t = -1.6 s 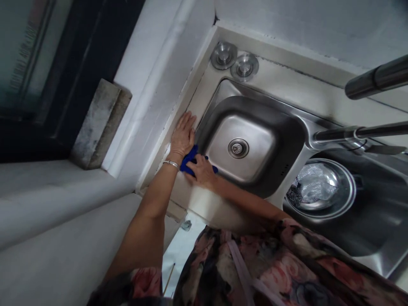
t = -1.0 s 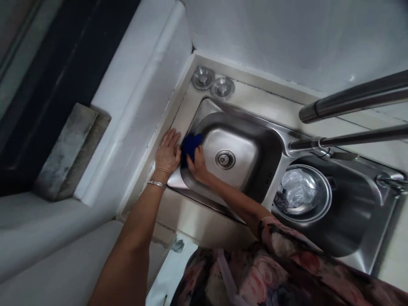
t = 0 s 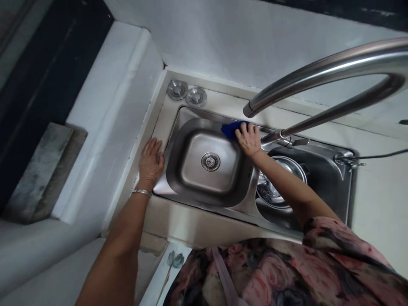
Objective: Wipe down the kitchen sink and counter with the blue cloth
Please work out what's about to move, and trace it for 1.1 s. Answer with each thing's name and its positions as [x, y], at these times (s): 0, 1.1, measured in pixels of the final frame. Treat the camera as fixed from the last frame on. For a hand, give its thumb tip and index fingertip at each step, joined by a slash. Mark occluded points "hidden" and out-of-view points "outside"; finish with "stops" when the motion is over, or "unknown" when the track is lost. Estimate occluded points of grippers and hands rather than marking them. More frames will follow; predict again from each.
blue cloth: [233, 130] [207, 137]
right hand: [238, 133]/[235, 132] [213, 141]/[205, 138]

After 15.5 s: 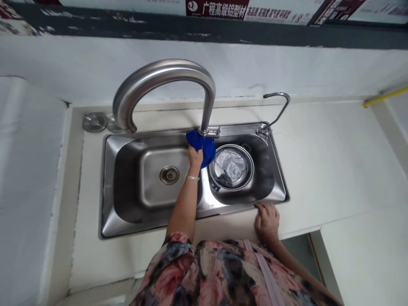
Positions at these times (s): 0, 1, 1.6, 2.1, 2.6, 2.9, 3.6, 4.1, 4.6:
blue cloth: hidden [204, 141] [199, 142] [205, 155] [202, 177] [198, 155] [205, 154] [205, 167] [208, 188]

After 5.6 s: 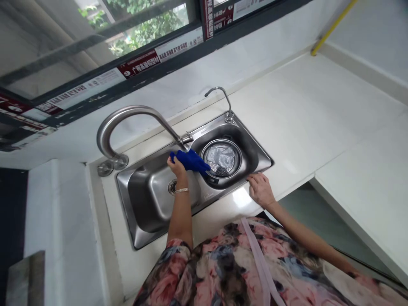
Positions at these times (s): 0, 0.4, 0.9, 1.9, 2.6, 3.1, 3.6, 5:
blue cloth: [190, 161] [191, 161] [182, 155] [194, 167] [205, 181] [208, 196] [212, 218] hidden
left hand: [178, 159]/[172, 156] [176, 157]/[174, 154] [194, 153]/[174, 151] [198, 165]/[187, 164] [203, 180]/[193, 177] unknown
right hand: [250, 186]/[244, 180] [251, 186]/[243, 179] [250, 186]/[243, 180] [249, 184]/[243, 179] [250, 184]/[243, 179] [247, 184]/[243, 183] [249, 143]/[245, 144] [238, 107]/[234, 106]

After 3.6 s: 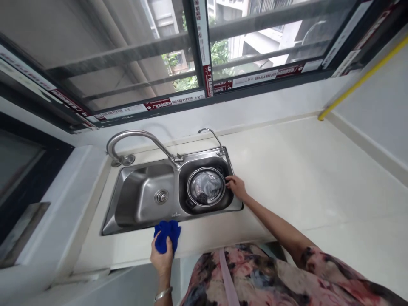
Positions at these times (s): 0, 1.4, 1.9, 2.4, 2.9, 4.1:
right hand: [228, 181]/[225, 180] [233, 146]/[232, 144] [231, 146]/[231, 144] [223, 149]/[225, 153] [219, 149]/[224, 154] [218, 150]/[224, 153]

